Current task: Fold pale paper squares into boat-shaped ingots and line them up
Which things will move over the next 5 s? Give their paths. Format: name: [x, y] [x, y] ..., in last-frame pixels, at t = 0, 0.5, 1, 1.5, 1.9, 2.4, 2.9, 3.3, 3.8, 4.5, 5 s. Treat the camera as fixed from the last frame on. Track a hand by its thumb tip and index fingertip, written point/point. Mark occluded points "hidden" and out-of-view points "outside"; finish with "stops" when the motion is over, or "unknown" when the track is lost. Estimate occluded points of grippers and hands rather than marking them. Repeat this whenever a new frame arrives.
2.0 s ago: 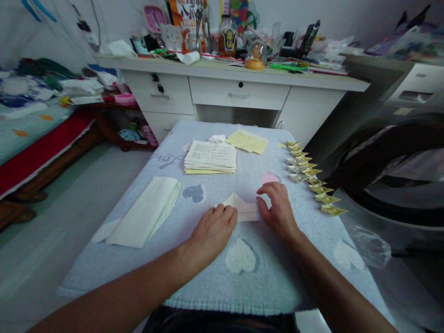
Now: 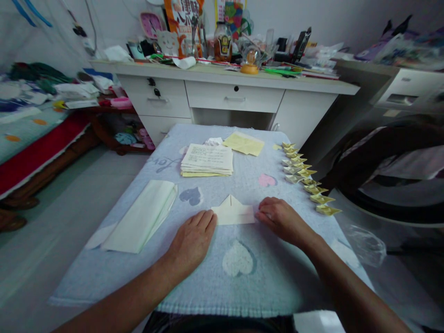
pale folded origami paper: [233, 212] [230, 212] [231, 197] [234, 196] [236, 199] [233, 203] stops
left hand: [205, 229]/[216, 220] [218, 215]/[223, 205] [230, 197]/[229, 186] [233, 202]/[229, 192] [228, 200]/[221, 183] [220, 205]/[225, 209] [222, 216]/[228, 210] [227, 211]/[227, 214] [225, 205]/[225, 212] [222, 208]/[217, 211] [222, 207]/[218, 209]
right hand: [255, 213]/[257, 220] [236, 211]/[240, 205] [249, 194]/[249, 186] [235, 206]/[233, 199] [244, 204]/[242, 203] [248, 207]/[240, 203] [248, 212]/[239, 209] [248, 210]/[244, 210] [249, 203]/[247, 204] [248, 202]/[251, 205] [248, 201]/[252, 205]

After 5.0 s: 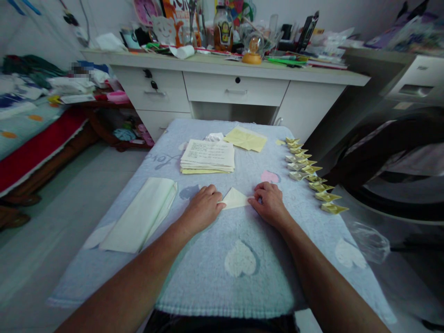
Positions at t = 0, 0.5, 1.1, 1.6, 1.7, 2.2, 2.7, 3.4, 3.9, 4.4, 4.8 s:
left hand: [224, 205]/[220, 207] [224, 208]/[238, 207] [225, 206]/[237, 206] [221, 204]/[228, 191] [222, 204]/[228, 190] [217, 206]/[221, 188] [218, 205]/[222, 188] [215, 207]/[222, 189] [214, 206]/[222, 189] [223, 207]/[231, 200] [228, 206]/[233, 198]
right hand: [250, 199]/[255, 203] [251, 199]/[255, 202] [244, 203]/[239, 204] [231, 204]/[237, 201] [229, 204]/[237, 201] [229, 205]/[237, 201] [222, 205]/[236, 199] [243, 202]/[248, 192] [261, 197]/[261, 188] [242, 208]/[239, 197] [241, 203]/[238, 195]

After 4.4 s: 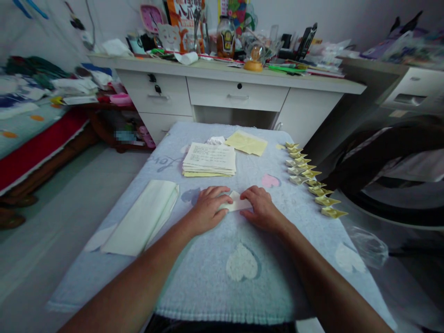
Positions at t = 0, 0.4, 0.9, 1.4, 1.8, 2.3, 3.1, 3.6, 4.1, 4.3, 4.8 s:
pale folded origami paper: [236, 203] [236, 200] [236, 192] [242, 193] [245, 191] [243, 192] [243, 192] [249, 196] [245, 198] [242, 200] [240, 206]
left hand: [224, 210]/[232, 203] [229, 209]/[234, 201] [224, 195]/[227, 196] [231, 210]/[235, 209] [238, 208]/[238, 206] [239, 206]/[237, 196] [240, 207]/[237, 196] [242, 213]/[239, 192] [237, 213]/[235, 181] [235, 209]/[236, 184] [236, 211]/[241, 188]
right hand: [243, 211]/[240, 200] [242, 207]/[239, 198] [253, 195]/[255, 199] [241, 200]/[242, 198] [239, 203]/[241, 200] [240, 202]/[244, 201] [242, 202]/[241, 200] [246, 199]/[247, 194] [244, 202]/[244, 200] [244, 205]/[243, 200] [244, 207]/[242, 198]

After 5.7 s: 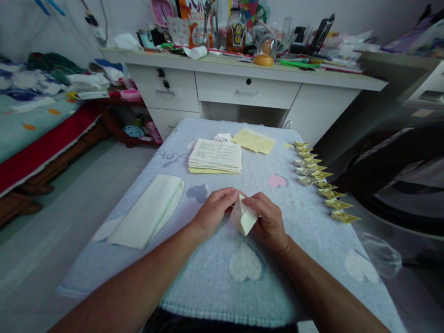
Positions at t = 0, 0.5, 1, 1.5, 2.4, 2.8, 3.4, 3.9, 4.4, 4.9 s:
pale folded origami paper: [244, 215] [244, 216] [239, 209] [240, 206] [236, 209] [241, 200] [239, 197] stops
left hand: [239, 193]/[244, 200] [240, 195]/[240, 202] [236, 191]/[235, 198] [242, 197]/[239, 198] [234, 189]/[236, 200] [242, 198]/[239, 191] [240, 202]/[235, 183] [237, 200]/[240, 197] [242, 205]/[242, 197] [241, 205]/[239, 195]
right hand: [248, 211]/[242, 203] [249, 210]/[246, 208] [259, 203]/[244, 196] [247, 200]/[247, 208] [243, 205]/[244, 212] [250, 197]/[249, 204] [249, 203]/[247, 192] [249, 207]/[243, 207] stops

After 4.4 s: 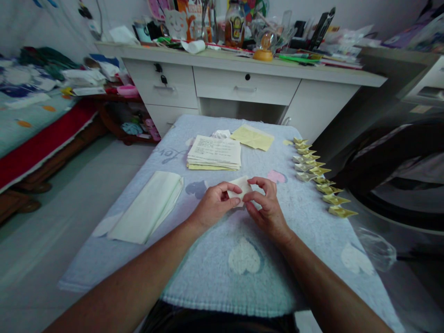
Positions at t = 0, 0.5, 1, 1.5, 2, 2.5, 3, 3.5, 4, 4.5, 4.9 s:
pale folded origami paper: [239, 190] [238, 190] [240, 189] [243, 184] [242, 184] [239, 187] [241, 194] [238, 205] [236, 205] stops
left hand: [241, 201]/[241, 193] [240, 201]/[239, 191] [240, 197]/[239, 195] [242, 203]/[244, 194] [240, 197]/[231, 201] [234, 190]/[228, 175] [234, 192]/[240, 189] [238, 193]/[239, 190] [238, 196]/[239, 194] stops
right hand: [250, 202]/[244, 201] [249, 202]/[243, 200] [248, 194]/[251, 183] [252, 191]/[255, 183] [252, 192]/[253, 183] [249, 199]/[254, 178] [253, 196]/[246, 193] [245, 201]/[246, 196] [244, 201]/[244, 203] stops

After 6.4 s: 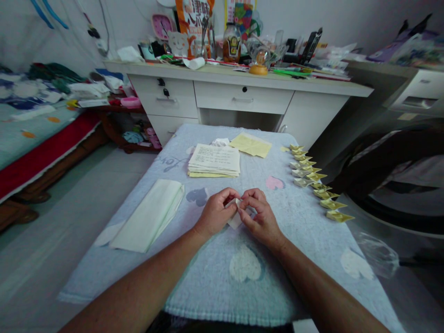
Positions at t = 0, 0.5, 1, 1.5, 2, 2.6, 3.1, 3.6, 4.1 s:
pale folded origami paper: [235, 214] [237, 214] [237, 212] [237, 215] [243, 212] [245, 208] [247, 210] [245, 203] [244, 204]
left hand: [236, 206]/[240, 200] [236, 199]/[240, 199] [239, 199]/[238, 202] [240, 200]/[240, 204] [243, 206]/[239, 210] [240, 205]/[235, 207] [241, 206]/[236, 209] [235, 199]/[234, 202] [230, 204]/[231, 204]
right hand: [241, 210]/[241, 212] [246, 204]/[247, 198] [240, 208]/[245, 212] [242, 205]/[245, 212] [248, 202]/[247, 206] [251, 201]/[251, 204] [249, 202]/[250, 205] [246, 206]/[246, 204] [255, 210]/[249, 205]

